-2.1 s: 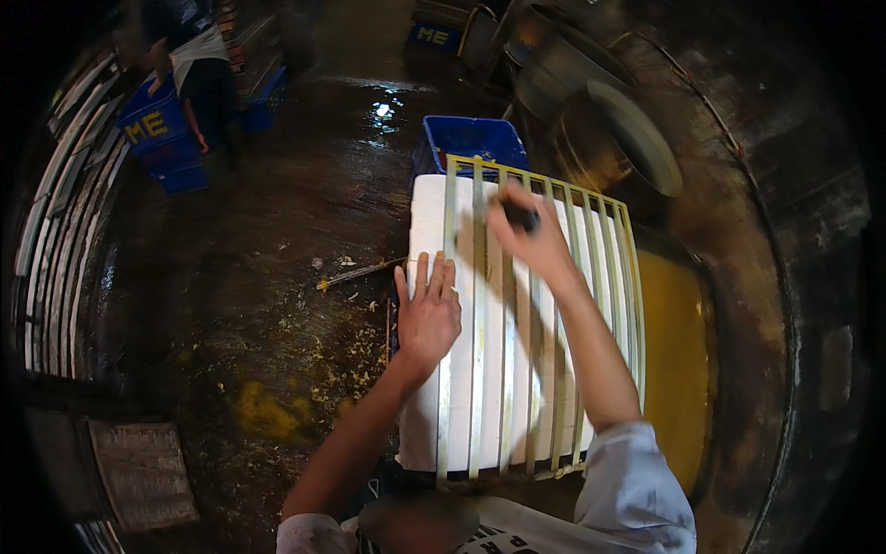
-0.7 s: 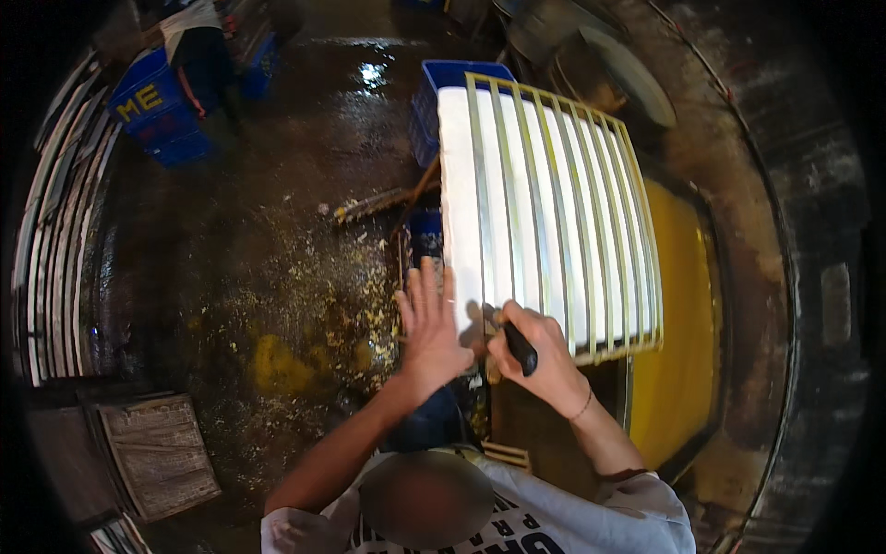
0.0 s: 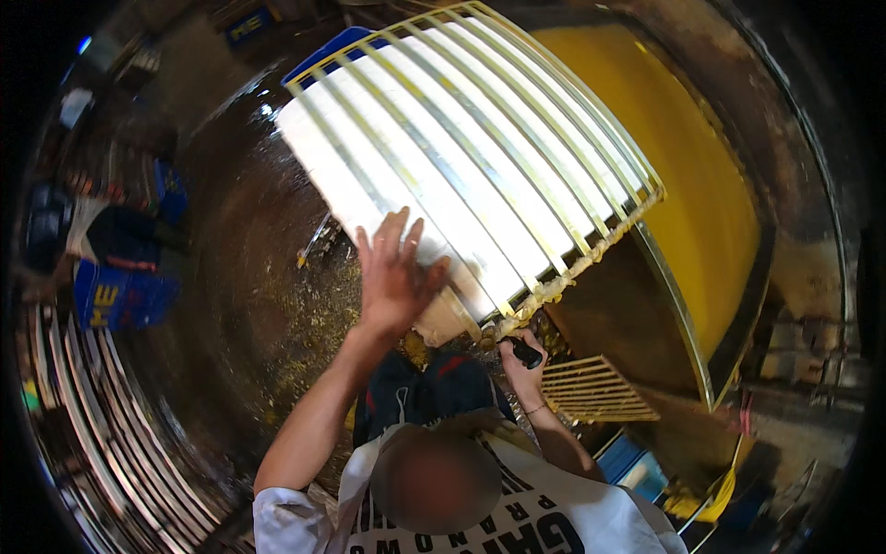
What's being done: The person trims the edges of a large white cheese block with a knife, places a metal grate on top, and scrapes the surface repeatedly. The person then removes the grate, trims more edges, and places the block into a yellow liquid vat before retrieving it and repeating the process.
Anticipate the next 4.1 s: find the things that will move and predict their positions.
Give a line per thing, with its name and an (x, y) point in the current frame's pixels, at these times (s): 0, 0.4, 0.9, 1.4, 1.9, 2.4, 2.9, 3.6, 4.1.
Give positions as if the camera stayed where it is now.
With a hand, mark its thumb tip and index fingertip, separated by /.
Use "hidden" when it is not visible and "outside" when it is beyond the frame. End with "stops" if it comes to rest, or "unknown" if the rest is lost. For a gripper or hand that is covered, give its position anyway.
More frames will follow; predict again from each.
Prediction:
black-handled knife: (521, 349) (502, 342) (479, 334) (458, 327) (458, 327) hidden hidden hidden hidden
slatted metal grate: (478, 159) (486, 154) (521, 158) (580, 367) (496, 372) (476, 331) stops
white scored square slab: (464, 169) (464, 169) (464, 169) (464, 169) (464, 169) (464, 169) (464, 169) (465, 161) (532, 124)
small white cube: hidden hidden hidden hidden hidden (435, 327) (453, 367) hidden hidden
left hand: (442, 266)/(420, 224) (361, 89)/(345, 63) (335, 23)/(340, 33) (486, 413)/(494, 395) (334, 332)/(341, 322) (278, 259)/(283, 248) (290, 195)/(294, 185) (303, 120)/(323, 121) (380, 59)/(403, 67)
right hand: (508, 342)/(510, 335) (503, 354)/(507, 336) (557, 366)/(550, 359) (534, 371)/(551, 368) (496, 371)/(497, 367) (447, 325)/(457, 316) (451, 366)/(463, 368) (461, 343)/(466, 322) (556, 287)/(562, 264)

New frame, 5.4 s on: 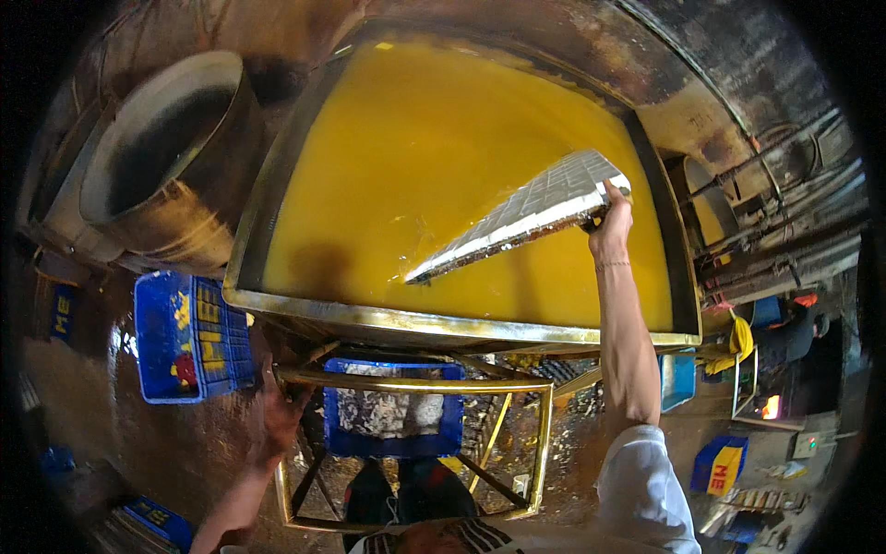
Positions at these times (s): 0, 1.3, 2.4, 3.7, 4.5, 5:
stained wooden board: (512, 244) (395, 138) (411, 434) outside outside outside
left hand: (309, 387)/(272, 355) (297, 380)/(263, 349) outside/(354, 545) (666, 544)/(666, 544) outside outside
right hand: (606, 183)/(602, 181) (439, 201)/(419, 143) (562, 491)/(575, 479) outside outside outside

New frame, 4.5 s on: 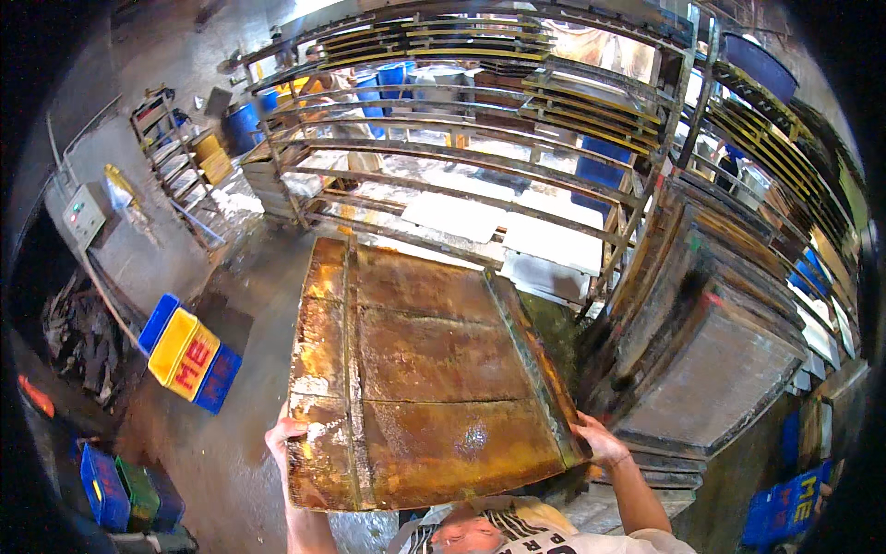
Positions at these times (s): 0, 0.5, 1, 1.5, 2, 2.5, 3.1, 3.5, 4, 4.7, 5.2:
stained wooden board: (422, 374) (419, 198) (452, 136) (477, 137) (470, 138) (470, 138) hidden hidden hidden hidden hidden
white slab with a ragged edge: (454, 216) (454, 216) (454, 216) (454, 216) (454, 216) (455, 214) (435, 242) (412, 254) (396, 273) (393, 366) (464, 546)
left hand: (291, 425)/(308, 391) (303, 196)/(309, 200) (367, 122)/(367, 124) (384, 105)/(378, 107) (392, 233)/(393, 229) (407, 193)/(409, 196) (404, 221)/(404, 226) (390, 234)/(392, 235) (381, 241)/(387, 240) (418, 303)/(449, 297) (535, 486)/(567, 477)
right hand: (568, 424)/(561, 419) (492, 210)/(497, 212) (493, 123)/(499, 122) (509, 118)/(515, 126) (459, 240)/(465, 247) (493, 211)/(494, 222) (473, 245)/(481, 263) (447, 283)/(453, 301) (429, 322)/(425, 336) (372, 506)/(388, 505) outside

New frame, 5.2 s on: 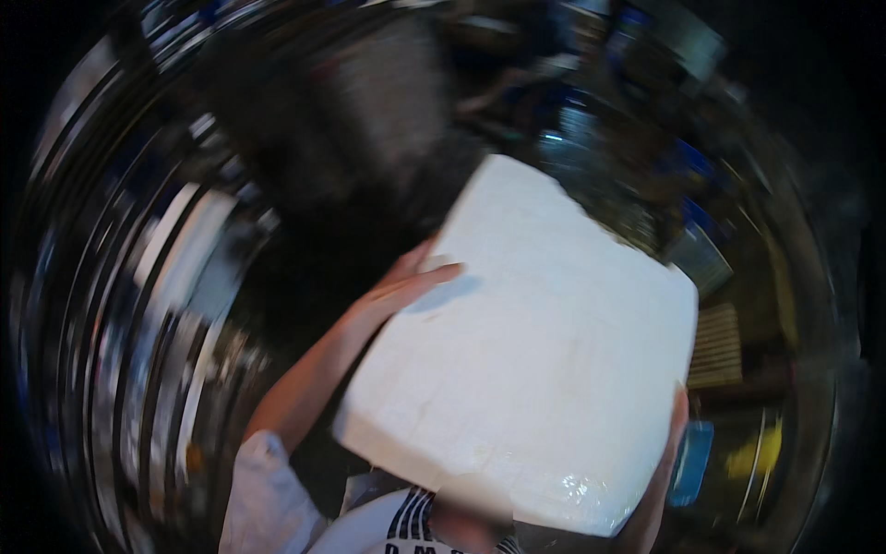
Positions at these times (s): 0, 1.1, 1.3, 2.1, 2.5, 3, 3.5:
black-handled knife: hidden hidden hidden hidden hidden (720, 241) (717, 197)
white slab with a ragged edge: (533, 346) (707, 215) (714, 213) (725, 215) (718, 215) (730, 207) (734, 209)
left hand: (461, 269)/(450, 239) (704, 146)/(701, 148) (713, 148)/(710, 151) (733, 171)/(731, 173) (725, 176)/(721, 179) (721, 154)/(718, 148) (716, 153)/(712, 156)
right hand: (682, 390)/(660, 372) (766, 252)/(759, 249) (767, 248)/(761, 246) (760, 236)/(755, 237) (754, 236)/(750, 236) (725, 242)/(719, 248) (716, 194)/(717, 199)

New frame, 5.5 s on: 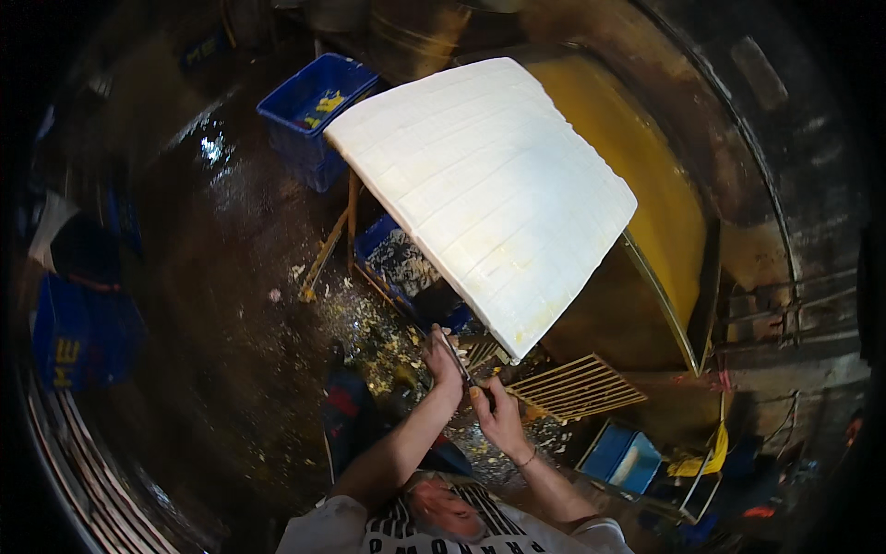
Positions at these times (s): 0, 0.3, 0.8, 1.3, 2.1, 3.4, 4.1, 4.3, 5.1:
black-handled knife: (464, 374) (517, 332) (611, 276) (624, 212) (596, 250) (567, 373) (382, 279) (438, 217) (475, 70)
left hand: (433, 323)/(448, 331) (373, 257)/(371, 274) (554, 196)/(558, 173) (595, 214)/(604, 196) (604, 231)/(603, 224) (599, 321)/(581, 314) (324, 156)/(334, 176) (367, 113)/(374, 140) (480, 73)/(487, 79)
right hand: (475, 390)/(480, 389) (520, 372)/(517, 368) (600, 288)/(607, 280) (611, 222)/(616, 223) (584, 261)/(596, 260) (549, 400)/(577, 381) (346, 314)/(375, 303) (394, 246)/(434, 236) (466, 70)/(474, 75)

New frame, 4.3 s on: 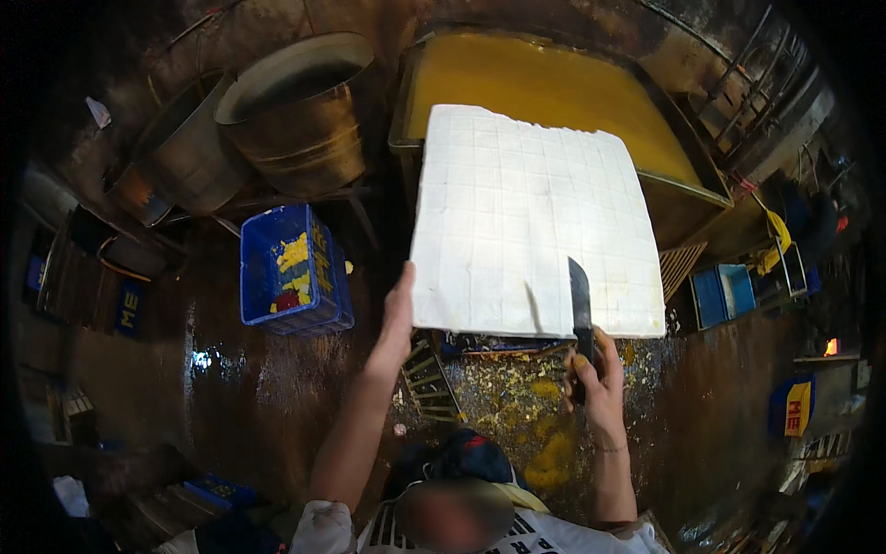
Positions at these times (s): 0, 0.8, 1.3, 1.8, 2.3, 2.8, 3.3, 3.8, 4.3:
black-handled knife: (581, 312) (429, 139) (431, 152) (427, 253) (427, 344) (505, 479) (584, 477) (662, 404) (736, 296)
slatted metal grate: (429, 381) (429, 381) (429, 381) (429, 381) (429, 381) (429, 381) (418, 378) (513, 409) (574, 252)
white edge trimmings: hidden hidden hidden (428, 216) (460, 281) (483, 329) hidden hidden hidden
left hand: (408, 265)/(420, 274) (429, 136)/(432, 133) (441, 130)/(446, 130) (440, 211)/(437, 211) (423, 300)/(438, 309) (456, 319)/(480, 330) (436, 400)/(444, 394) (492, 409)/(504, 401) (449, 392)/(439, 370)
right hand: (579, 358)/(588, 325) (423, 146)/(434, 145) (424, 167)/(434, 163) (419, 275)/(427, 264) (413, 373)/(421, 364) (496, 512)/(497, 500) (568, 495)/(567, 493) (582, 443)/(586, 421) (720, 306)/(709, 314)

